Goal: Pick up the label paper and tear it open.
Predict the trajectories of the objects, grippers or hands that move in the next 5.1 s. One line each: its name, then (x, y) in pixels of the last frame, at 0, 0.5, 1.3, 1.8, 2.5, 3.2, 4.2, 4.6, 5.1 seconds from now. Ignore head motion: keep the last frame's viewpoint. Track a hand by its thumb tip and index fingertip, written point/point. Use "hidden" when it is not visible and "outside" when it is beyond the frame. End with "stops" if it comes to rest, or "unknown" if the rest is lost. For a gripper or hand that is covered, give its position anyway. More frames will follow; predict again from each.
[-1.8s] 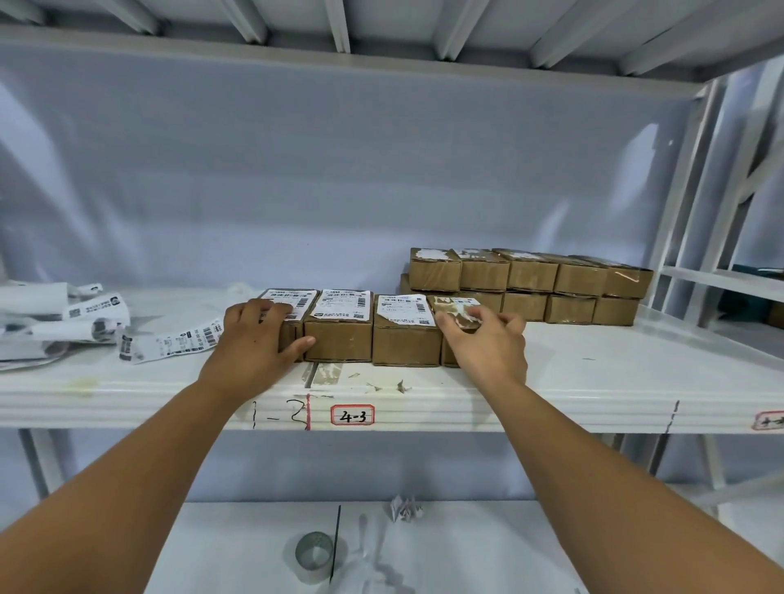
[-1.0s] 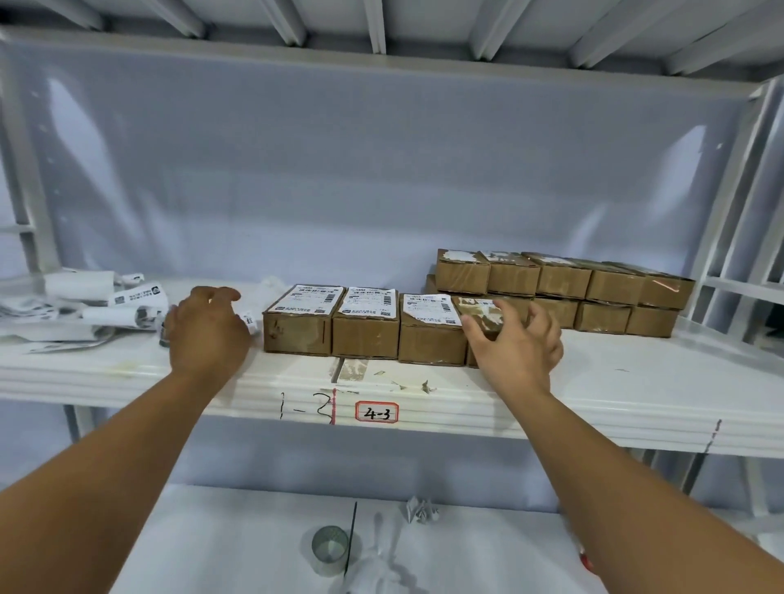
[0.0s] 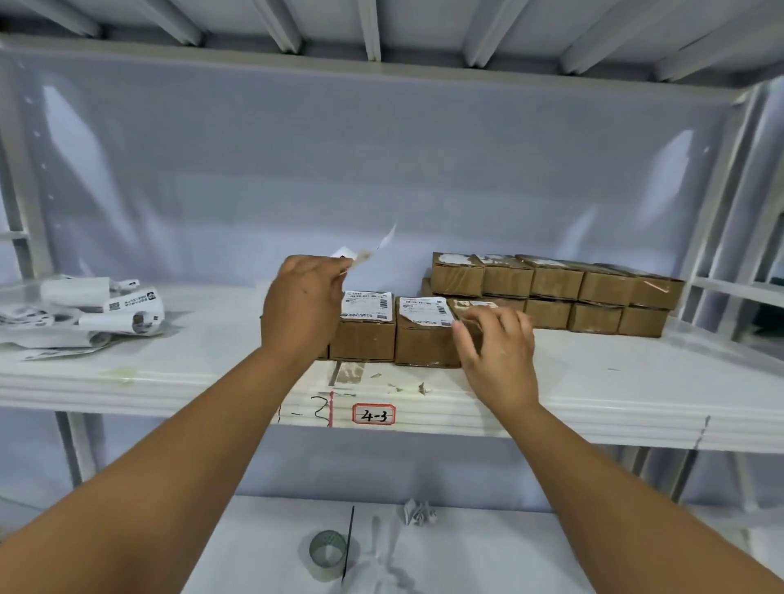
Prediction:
white printed shipping label: (361, 251) (467, 310) (498, 295) (490, 309) (486, 314) (455, 299) (419, 311) (421, 316) (422, 323)
left hand: (332, 269)/(342, 260) (412, 336)/(447, 298) (453, 338)/(460, 342) (435, 322)/(440, 343) (421, 310)/(432, 322) (473, 345)/(484, 333) (473, 317)/(479, 323) (464, 323)/(472, 330) (459, 321)/(471, 330)
right hand: (456, 321)/(461, 316) (490, 308)/(479, 323) (487, 325)/(489, 311) (510, 310)/(497, 315) (528, 320)/(514, 313) (499, 326)/(491, 326) (482, 342)/(470, 345) (477, 335)/(467, 337) (474, 336)/(486, 351)

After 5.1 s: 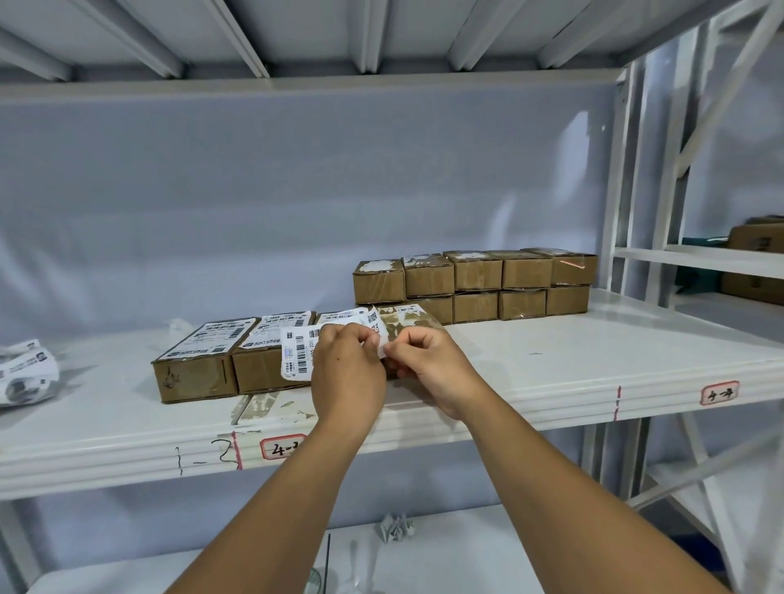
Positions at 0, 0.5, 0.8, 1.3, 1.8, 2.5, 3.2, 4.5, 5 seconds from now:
white printed shipping label: (312, 343) (350, 329) (337, 328) (366, 337) (378, 354) (380, 353) (392, 356) (400, 363) (373, 349)
left hand: (363, 333)/(376, 340) (339, 319)/(351, 321) (369, 322)/(373, 327) (395, 336)/(394, 354) (373, 334)/(377, 348) (363, 331)/(368, 345) (373, 339)/(393, 364) (384, 320)/(398, 324) (346, 323)/(369, 302)
right hand: (381, 346)/(391, 360) (392, 338)/(404, 352) (379, 331)/(390, 358) (390, 328)/(388, 349) (380, 347)/(388, 357) (388, 348)/(403, 360) (392, 326)/(390, 351) (388, 337)/(380, 346) (362, 331)/(371, 358)

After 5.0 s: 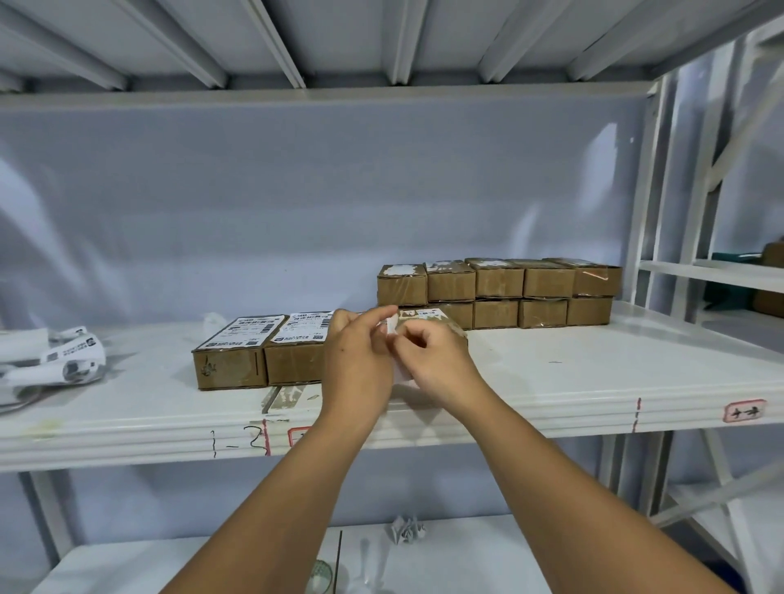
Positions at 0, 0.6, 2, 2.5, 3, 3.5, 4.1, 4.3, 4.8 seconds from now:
white printed shipping label: (397, 349) (294, 289) (352, 339) (350, 338) (335, 348) (337, 344) (332, 314) (331, 315) (310, 313)
translucent label backing paper: hidden hidden hidden hidden hidden hidden (346, 347) (345, 348) (336, 330)
left hand: (372, 322)/(395, 304) (372, 309)/(368, 267) (338, 313)/(346, 336) (340, 298)/(362, 315) (345, 294)/(351, 308) (335, 294)/(341, 316) (307, 277)/(322, 305) (306, 282)/(321, 309) (276, 268)/(293, 295)
right hand: (387, 332)/(395, 357) (376, 298)/(353, 304) (366, 339)/(362, 348) (354, 304)/(358, 326) (334, 301)/(336, 327) (340, 307)/(346, 327) (351, 305)/(355, 328) (352, 310)/(356, 332) (347, 312)/(353, 334)

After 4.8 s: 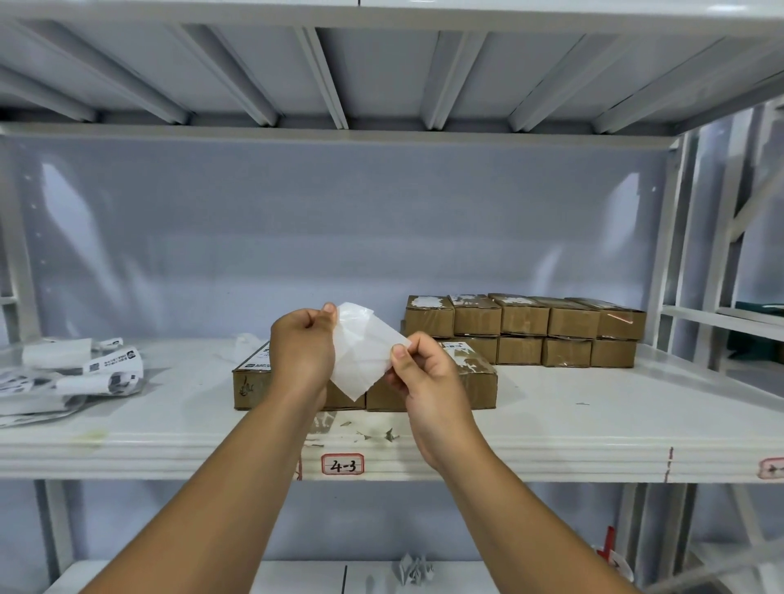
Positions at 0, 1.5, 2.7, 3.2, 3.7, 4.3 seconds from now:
white printed shipping label: (355, 343) (319, 346) (302, 351) (272, 354) (201, 343) (157, 325)
translucent label backing paper: (380, 361) (381, 369) (374, 367) (367, 371) (434, 339) (277, 328)
left hand: (325, 298)/(339, 325) (271, 306)/(284, 328) (251, 318)/(262, 340) (221, 319)/(230, 344) (137, 334)/(139, 344) (104, 310)/(104, 315)
right hand: (390, 344)/(397, 366) (410, 365)/(422, 381) (378, 344)/(368, 364) (383, 349)/(375, 372) (438, 339)/(432, 339) (284, 325)/(254, 329)

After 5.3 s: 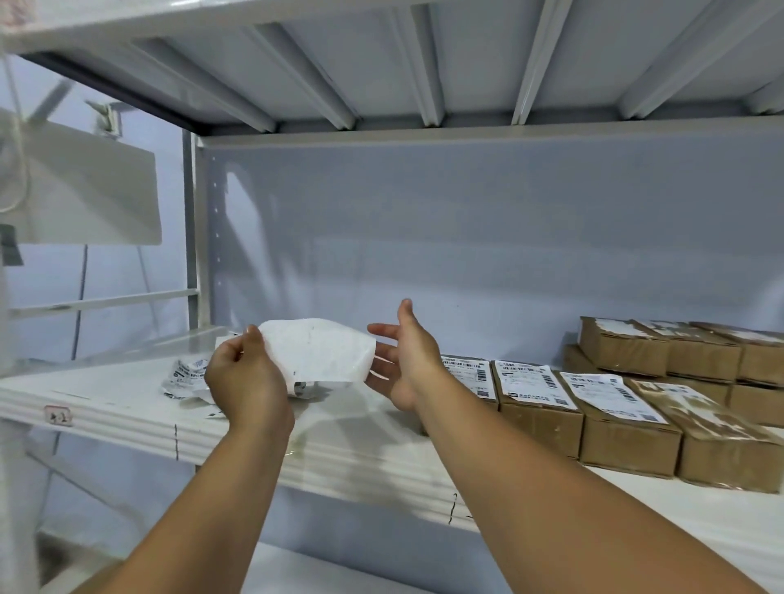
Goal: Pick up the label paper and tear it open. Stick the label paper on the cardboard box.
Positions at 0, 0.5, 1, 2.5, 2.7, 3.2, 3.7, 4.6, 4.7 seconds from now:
white printed shipping label: (316, 350) (386, 327) (583, 325) (696, 386) (701, 389) (694, 392) (687, 394) stops
translucent label backing paper: (378, 359) (347, 365) stops
left hand: (250, 324)/(265, 334) (338, 264)/(347, 295) (611, 325)/(613, 322) (716, 410)/(689, 415) (719, 415)/(683, 419) (716, 420)/(682, 429) (712, 421)/(682, 433) (719, 434)/(690, 438) (720, 434)/(701, 431)
right hand: (392, 306)/(365, 330) (430, 335)/(428, 326) (598, 324)/(591, 307) (731, 392)/(717, 373) (731, 404)/(717, 381) (722, 408)/(699, 382) (709, 409)/(693, 380) (710, 409)/(686, 386) (712, 408)/(686, 387)

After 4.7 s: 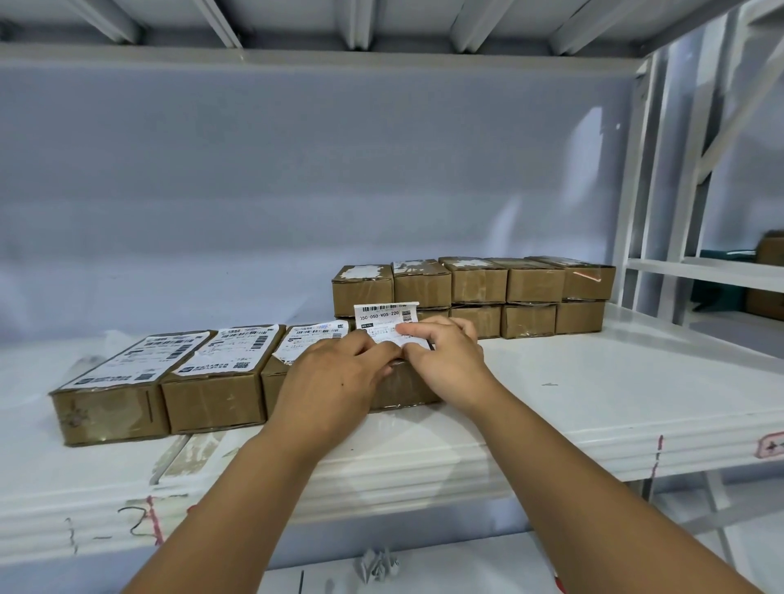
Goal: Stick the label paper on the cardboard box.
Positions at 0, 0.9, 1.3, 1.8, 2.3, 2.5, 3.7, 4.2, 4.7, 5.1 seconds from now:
white printed shipping label: (388, 328) (387, 330) (391, 334) (395, 334) (395, 344) (398, 343) (314, 342) stops
small cardboard box with torn label residue: (399, 370) (399, 370) (399, 370) (399, 370) (399, 370) (399, 370) (340, 373) (315, 366) (293, 367) (298, 364)
small labeled cardboard box: (295, 359) (295, 359) (295, 359) (295, 359) (295, 359) (295, 359) (248, 380) (217, 375) (195, 378) (201, 375)
small labeled cardboard box: (220, 378) (220, 378) (220, 378) (220, 378) (220, 378) (220, 378) (192, 347) (145, 350) (115, 357) (121, 358)
small labeled cardboard box: (125, 388) (125, 388) (125, 388) (125, 388) (125, 388) (125, 388) (20, 397) outside outside outside
left hand: (388, 362)/(387, 362) (385, 365)/(393, 367) (391, 356)/(398, 351) (391, 360)/(397, 357) (385, 363)/(392, 367) (387, 360)/(392, 365) (231, 349)/(221, 347) (185, 392)/(178, 381) (176, 382)/(156, 378) (174, 383)/(166, 368)
right hand: (405, 337)/(392, 320) (403, 343)/(391, 328) (400, 345)/(385, 330) (405, 297)/(391, 282) (386, 327)/(351, 326) (392, 334)/(369, 324) (352, 344)/(329, 341) (330, 332)/(312, 336) (276, 355)/(301, 322) (279, 369)/(302, 328)

